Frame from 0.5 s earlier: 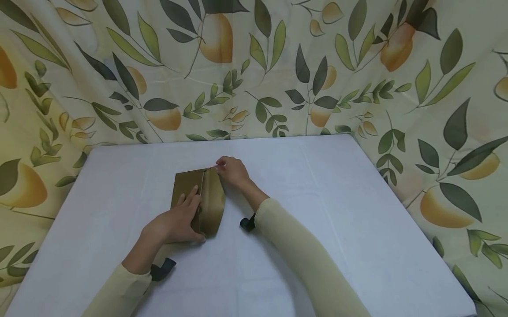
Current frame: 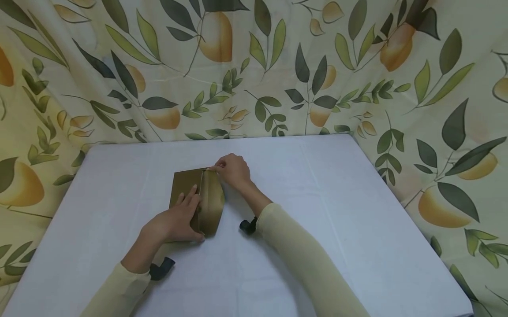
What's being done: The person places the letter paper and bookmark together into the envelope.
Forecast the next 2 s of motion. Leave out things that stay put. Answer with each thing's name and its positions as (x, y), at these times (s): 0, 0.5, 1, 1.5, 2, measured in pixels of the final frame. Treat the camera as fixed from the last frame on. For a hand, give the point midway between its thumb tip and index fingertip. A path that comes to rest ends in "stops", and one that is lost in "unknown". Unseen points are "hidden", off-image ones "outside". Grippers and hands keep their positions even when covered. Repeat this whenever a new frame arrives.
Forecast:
gold envelope: (198, 201) (197, 200) (196, 200) (200, 199) (211, 203)
bookmark with pink tassel: (208, 170) (202, 182) (201, 185) (205, 184) hidden
left hand: (213, 221) (213, 218) (213, 218) (217, 216) (224, 214)
right hand: (222, 169) (211, 191) (228, 184) (229, 189) (236, 186)

